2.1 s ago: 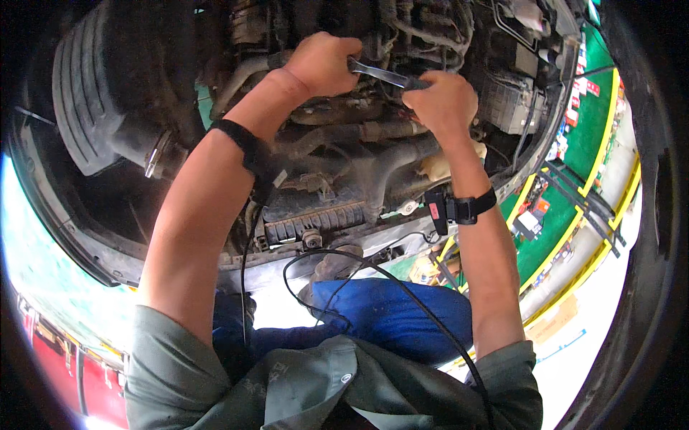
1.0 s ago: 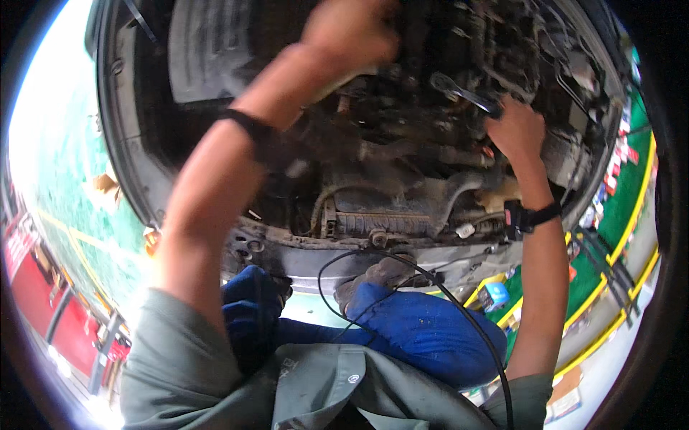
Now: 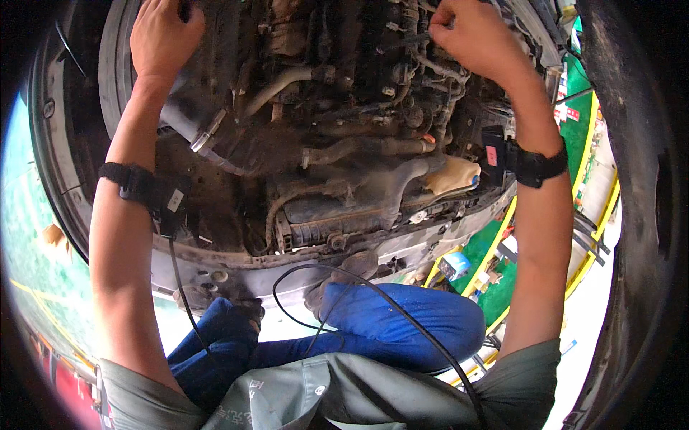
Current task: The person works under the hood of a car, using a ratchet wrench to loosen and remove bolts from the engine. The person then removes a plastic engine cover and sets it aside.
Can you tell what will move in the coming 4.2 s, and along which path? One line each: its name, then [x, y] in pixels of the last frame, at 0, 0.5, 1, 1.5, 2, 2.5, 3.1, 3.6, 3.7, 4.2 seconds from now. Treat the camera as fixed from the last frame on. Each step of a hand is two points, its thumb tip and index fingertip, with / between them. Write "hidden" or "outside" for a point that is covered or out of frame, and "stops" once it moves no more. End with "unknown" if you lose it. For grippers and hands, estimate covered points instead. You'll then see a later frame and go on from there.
ratchet wrench with black grip: [433, 32] [478, 39] [441, 46] [409, 53] [410, 80] [405, 66] [410, 60] [420, 49] [417, 59] [395, 77]
left hand: [191, 4]/[184, 1] [190, 5]/outside [189, 5]/[182, 1] outside [406, 58]/[396, 36] [373, 43]/[380, 23] [373, 41]/[376, 22] [378, 46]/[378, 29] [376, 51]/[377, 28] [377, 41]/[383, 26]
right hand: [439, 25]/[453, 35] [404, 33]/[415, 36] [375, 40]/[378, 26] [413, 74]/[431, 84] [407, 93]/[418, 89] [402, 89]/[417, 97] [417, 88]/[431, 92] [436, 70]/[446, 63] [426, 83]/[437, 88] [388, 98]/[396, 113]

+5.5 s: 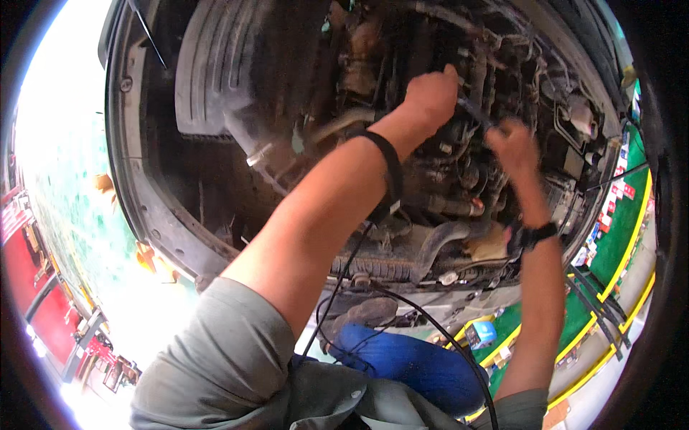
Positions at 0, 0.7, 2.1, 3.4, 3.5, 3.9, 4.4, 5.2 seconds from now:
ratchet wrench with black grip: [476, 112] [475, 109] [481, 114] [475, 77] [489, 66] hidden hidden [505, 83]
left hand: [443, 95]/[443, 70] [441, 94]/[440, 73] [445, 96]/[445, 82] [264, 22]/[255, 17] [264, 23]/[255, 17] [264, 24]/[254, 18] [262, 22]/[253, 17] [261, 22]/[249, 15]
right hand: [486, 128]/[492, 136] [486, 129]/[501, 117] [488, 135]/[503, 127] [465, 82]/[476, 79] [479, 76]/[488, 74] [485, 45]/[494, 45] [464, 46]/[468, 42] [495, 89]/[514, 102]

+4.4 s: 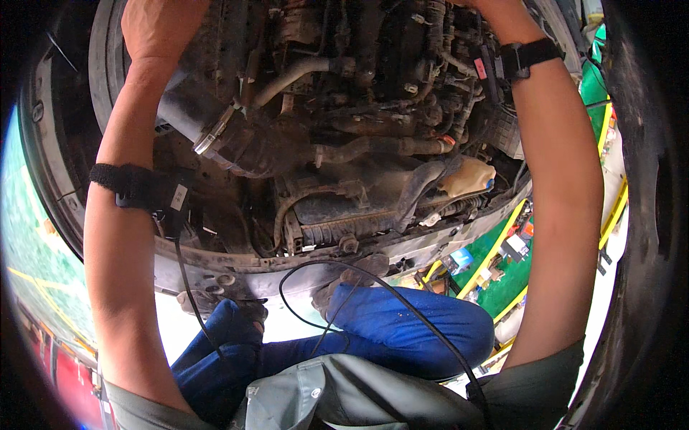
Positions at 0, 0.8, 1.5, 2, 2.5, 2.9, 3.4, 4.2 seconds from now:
ratchet wrench with black grip: hidden [474, 22] [439, 42] [431, 34] [475, 29] [421, 27] [463, 17] [426, 29]
right hand: outside [463, 27]/[483, 39] [420, 47]/[442, 58] [418, 36]/[418, 53] [462, 36]/[480, 29] [410, 35]/[411, 52] [457, 30]/[466, 33] [419, 41]/[414, 48]

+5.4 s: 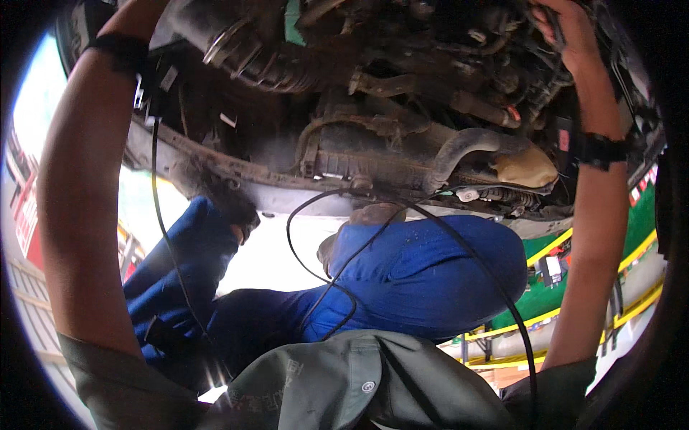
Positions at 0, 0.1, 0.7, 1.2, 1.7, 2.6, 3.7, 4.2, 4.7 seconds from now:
ratchet wrench with black grip: [553, 21] [556, 30] hidden hidden outside hidden hidden hidden hidden
right hand: outside/[554, 14] outside/[547, 15] outside/[527, 9] outside outside outside outside/[523, 1] [523, 1]/[545, 24] [524, 1]/[551, 32]

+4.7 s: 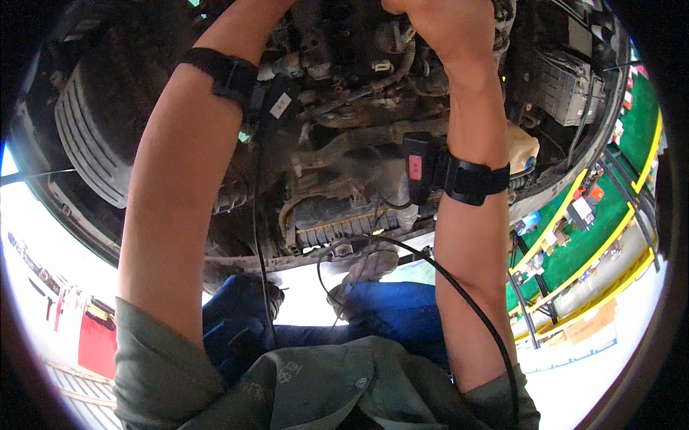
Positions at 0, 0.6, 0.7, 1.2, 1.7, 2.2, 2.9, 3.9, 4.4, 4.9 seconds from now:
left hand: outside outside outside [107, 51]/[92, 44] [114, 50]/[101, 45] [113, 49]/[101, 44] [112, 47]/[99, 43] [115, 52]/[106, 44] [113, 55]/[102, 52] [114, 53]/[99, 42]
right hand: outside/[446, 19] outside/[452, 12] outside/[445, 8] outside outside unknown

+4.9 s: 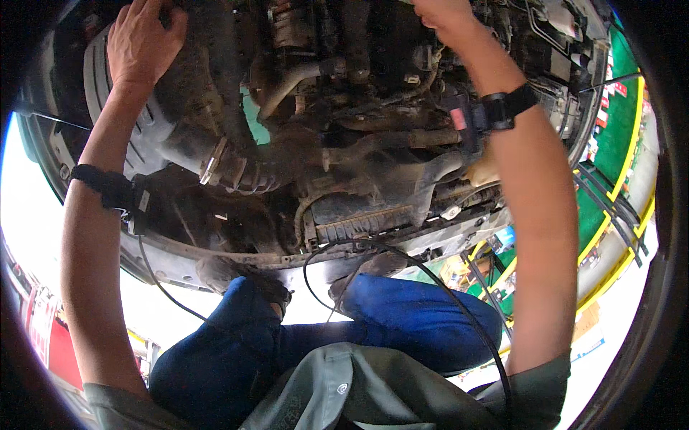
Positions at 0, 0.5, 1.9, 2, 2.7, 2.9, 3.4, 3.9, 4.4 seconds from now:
ratchet wrench with black grip: hidden [476, 2] [425, 6] [425, 7] [424, 17] [409, 18] hidden hidden hidden
left hand: [169, 11]/outside [173, 11]/outside [168, 14]/[159, 3] [167, 15]/[158, 5] [166, 14]/[156, 8] [167, 13]/[155, 6] [167, 13]/outside outside outside

